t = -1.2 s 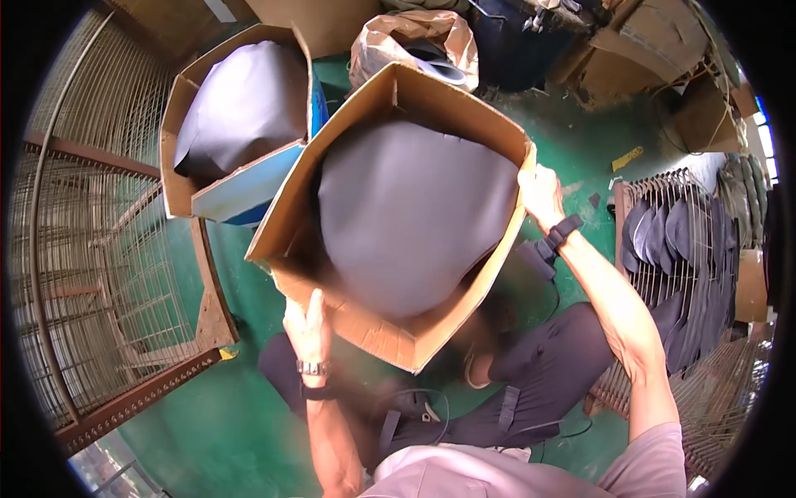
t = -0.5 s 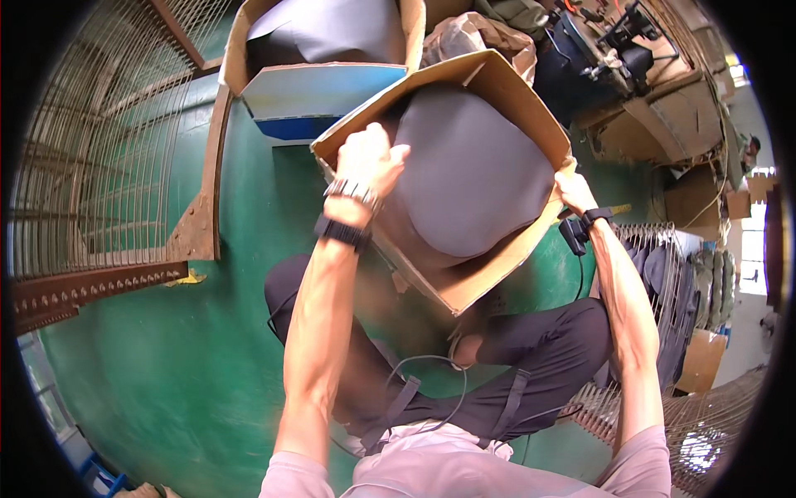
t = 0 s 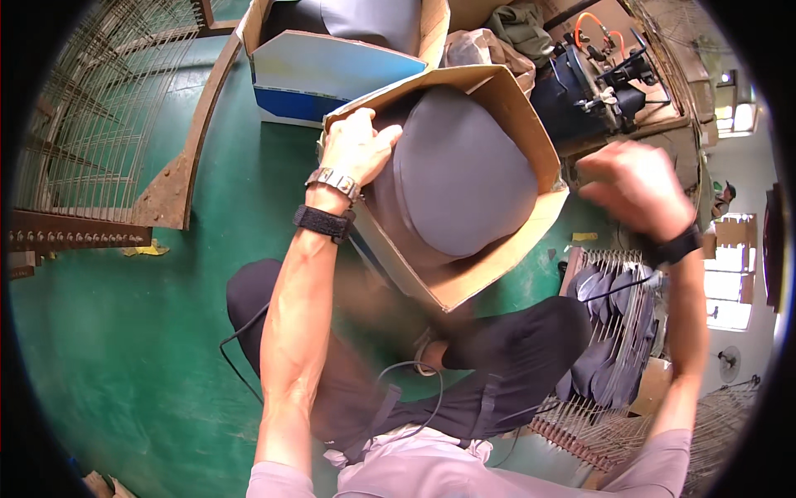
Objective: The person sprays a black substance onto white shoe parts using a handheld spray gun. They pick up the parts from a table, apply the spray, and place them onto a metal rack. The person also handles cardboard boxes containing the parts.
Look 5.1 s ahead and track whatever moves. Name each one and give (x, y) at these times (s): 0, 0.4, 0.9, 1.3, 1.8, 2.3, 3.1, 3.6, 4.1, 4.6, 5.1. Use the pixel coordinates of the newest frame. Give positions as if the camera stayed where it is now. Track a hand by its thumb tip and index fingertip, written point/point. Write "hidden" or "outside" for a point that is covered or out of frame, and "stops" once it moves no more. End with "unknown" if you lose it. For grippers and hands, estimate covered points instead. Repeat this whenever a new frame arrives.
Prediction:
stack of dark gray fabric pieces: (460, 172) (447, 166) (457, 171) (457, 171) (457, 171) (457, 171) (456, 179) (477, 170) (471, 168) (470, 170) (466, 175)
left hand: (397, 132)/(371, 119) (390, 134)/(365, 114) (401, 134)/(375, 113) (395, 135)/(374, 117) (392, 148)/(360, 117) (427, 166)/(401, 148) (441, 158)/(400, 144) (472, 158)/(422, 157) (452, 147)/(413, 155) (439, 164)/(398, 163) (441, 158)/(396, 154)
right hand: (601, 194)/(598, 165) (714, 231)/(692, 174) (425, 247)/(451, 197) (432, 262)/(443, 214) (407, 265)/(415, 198) (382, 247)/(393, 192) (436, 264)/(439, 203) (437, 258)/(450, 197) (446, 249)/(455, 195) (443, 253)/(457, 198) (459, 278)/(478, 239)

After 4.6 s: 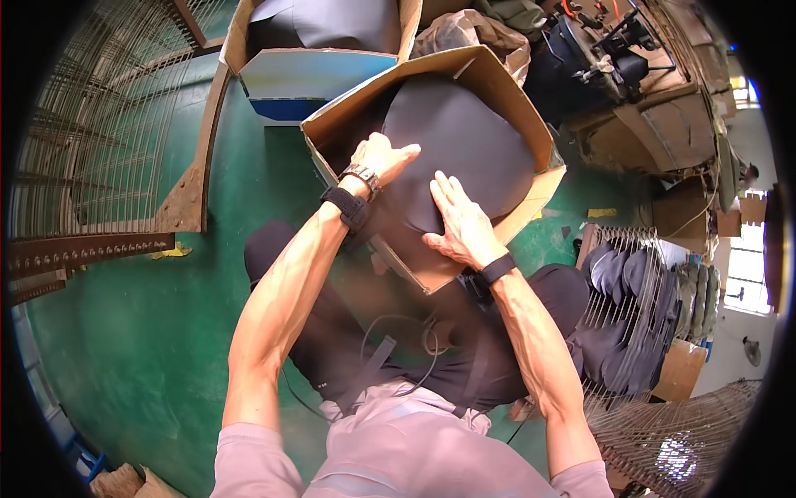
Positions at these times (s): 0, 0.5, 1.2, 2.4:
left hand: (417, 153)/(382, 155) (419, 147)/(380, 146) (442, 166)/(388, 147) unknown
right hand: (429, 237)/(437, 184) (439, 260)/(457, 222) (424, 300)/(436, 284) (752, 338)/(709, 355)

